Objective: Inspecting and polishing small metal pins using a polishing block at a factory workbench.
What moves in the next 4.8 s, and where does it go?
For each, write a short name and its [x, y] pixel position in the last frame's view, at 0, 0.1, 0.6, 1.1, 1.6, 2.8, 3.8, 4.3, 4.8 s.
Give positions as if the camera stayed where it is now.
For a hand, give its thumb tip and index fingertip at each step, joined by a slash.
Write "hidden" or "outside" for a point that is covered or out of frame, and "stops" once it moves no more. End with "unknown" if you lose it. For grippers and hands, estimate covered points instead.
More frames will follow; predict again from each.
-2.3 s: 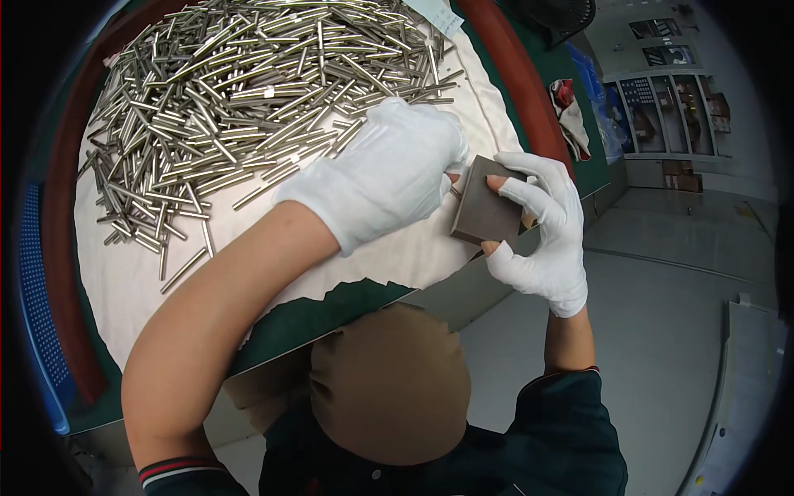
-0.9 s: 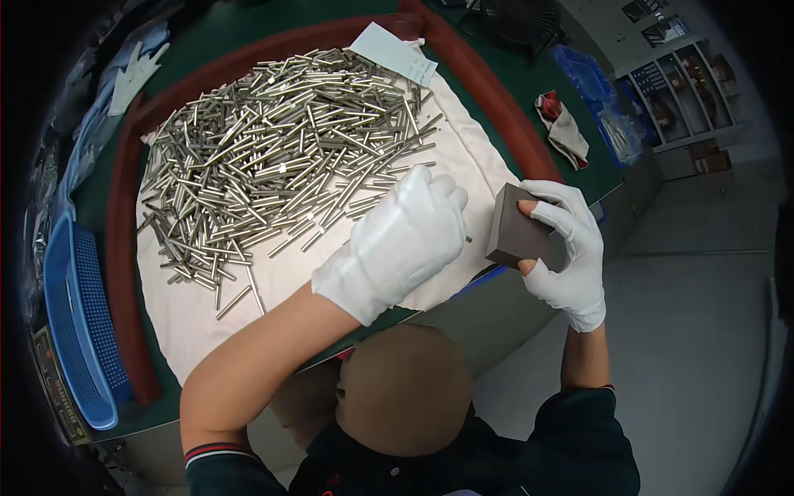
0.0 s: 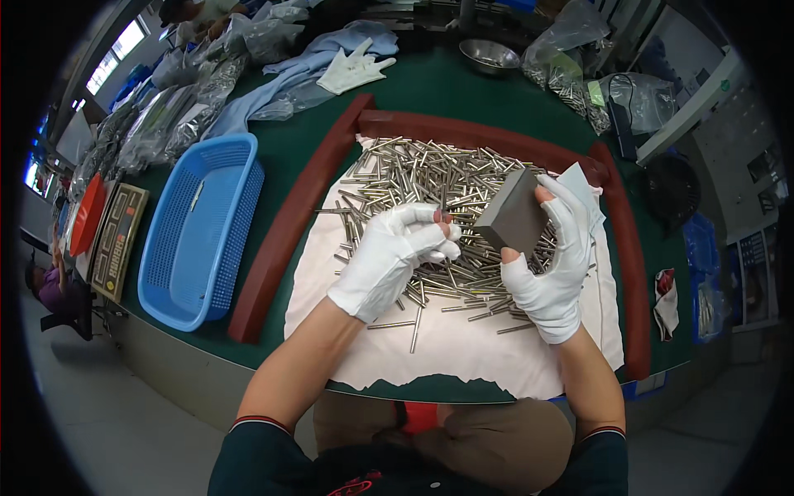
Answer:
dark gray polishing block: [512, 215] [509, 214] [484, 234] [478, 240] [489, 236] [484, 235] [514, 216] [508, 218] [515, 213]
small steel pin: [444, 208] [446, 212] [449, 222] [453, 222] [461, 227] [457, 224] [447, 214] stops
left hand: [444, 225]/[446, 221] [445, 228]/[447, 223] [445, 236]/[444, 227] [455, 245]/[447, 230] [447, 251]/[455, 236] [454, 245]/[453, 239] [450, 237]/[452, 236] [448, 234]/[454, 234] [443, 238]/[454, 222]
right hand: [503, 249]/[535, 189] [501, 247]/[530, 189] [476, 269]/[503, 211] [472, 280]/[494, 219] [482, 269]/[503, 212] [476, 268]/[499, 216] [507, 234]/[528, 200] [502, 239]/[525, 203] [506, 234]/[534, 196]

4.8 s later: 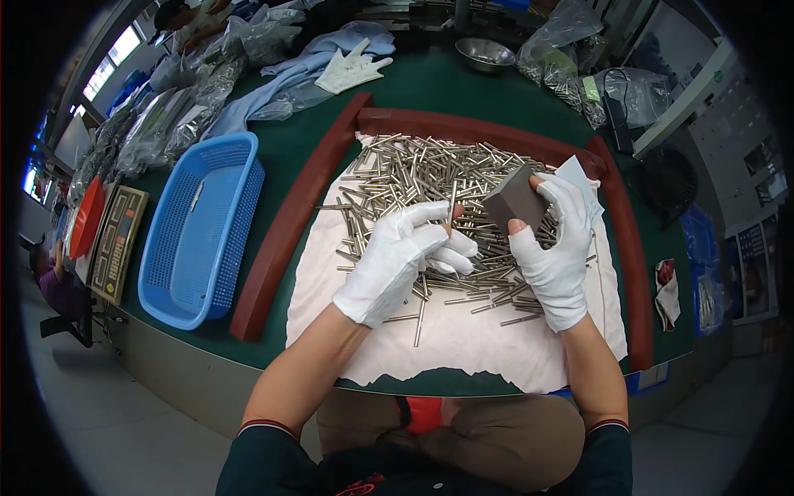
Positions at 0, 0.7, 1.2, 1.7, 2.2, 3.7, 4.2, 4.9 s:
dark gray polishing block: [515, 202] [518, 198] [524, 194] [525, 194] [526, 187] [522, 189] [525, 193] [530, 190]
small steel pin: [452, 205] [453, 219] [455, 214] [449, 208] [407, 192] hidden hidden hidden
small steel pin: hidden hidden hidden hidden hidden hidden [353, 251] [439, 210]
left hand: [444, 228]/[455, 213] [438, 220]/[460, 224] [441, 218]/[460, 226] [445, 219]/[453, 234] [406, 211]/[408, 216] [318, 279]/[318, 266] [334, 252]/[342, 245] [435, 230]/[426, 209]
right hand: [507, 224]/[533, 185] [512, 220]/[535, 183] [516, 213]/[542, 179] [520, 213]/[545, 180] [519, 205]/[547, 173] [522, 205]/[541, 173] [518, 210]/[543, 177] [524, 208]/[550, 172]

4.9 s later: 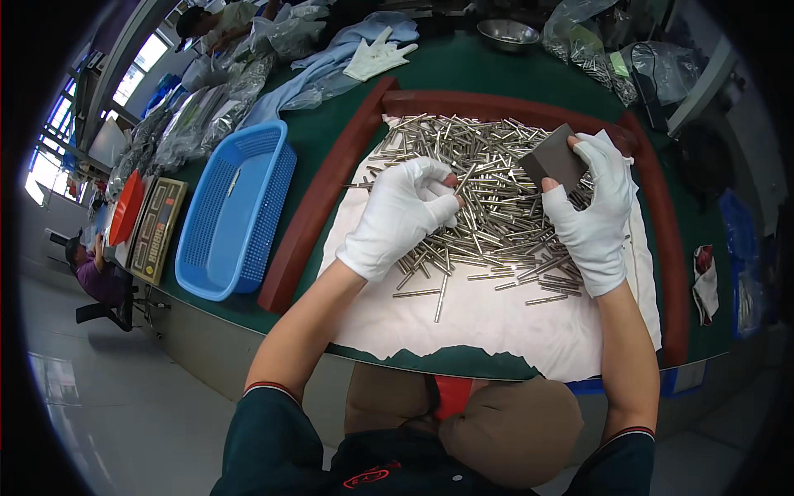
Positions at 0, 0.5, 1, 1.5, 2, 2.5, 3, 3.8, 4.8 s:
dark gray polishing block: [552, 160] [548, 163] [548, 165] [548, 164] [543, 167] [538, 169] [533, 172] [528, 179] [491, 206]
small steel pin: [462, 184] [454, 183] [454, 185] [454, 185] [453, 185] [439, 185] [440, 183] [453, 195] [464, 197]
left hand: [457, 203]/[449, 184] [448, 207]/[439, 187] [451, 212]/[444, 192] [450, 207]/[443, 193] [442, 201]/[444, 192] [448, 211]/[434, 159] [444, 207]/[427, 156] [456, 225]/[440, 173] [452, 235]/[448, 155]

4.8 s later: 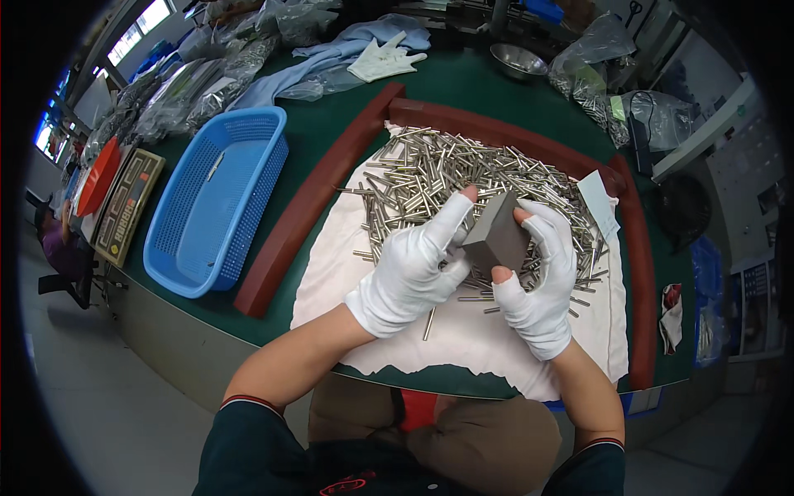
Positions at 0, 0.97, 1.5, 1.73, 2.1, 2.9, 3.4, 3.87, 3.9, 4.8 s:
dark gray polishing block: [496, 236] [489, 248] [488, 253] [493, 247] [510, 240] [497, 256] [517, 230] [500, 249] [498, 250] [492, 259]
left hand: [449, 257]/[465, 180] [455, 258]/[468, 182] [460, 263]/[472, 189] [459, 262]/[471, 193] [456, 251]/[461, 179] [454, 247]/[488, 197] [464, 252]/[479, 187] [466, 256]/[474, 185] [465, 255]/[474, 185] [458, 254]/[480, 191]
right hand: [479, 276]/[514, 217] [459, 299]/[515, 222] [457, 310]/[516, 224] [461, 302]/[519, 222] [478, 283]/[533, 216] [480, 293]/[518, 226] [500, 261]/[535, 209] [481, 289]/[521, 223] [481, 290]/[521, 223] [476, 299]/[517, 228]

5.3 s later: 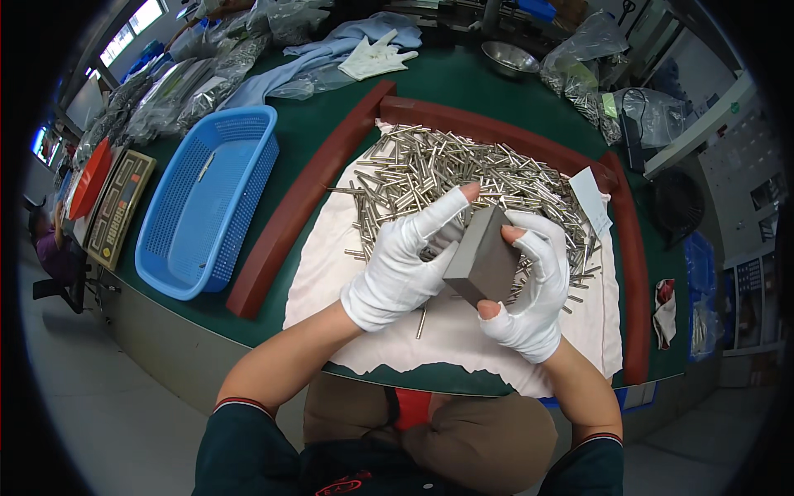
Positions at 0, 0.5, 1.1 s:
dark gray polishing block: [481, 259] [529, 231] [512, 223]
right hand: [463, 299]/[508, 226] [515, 268]/[546, 204] [496, 253]/[533, 202]

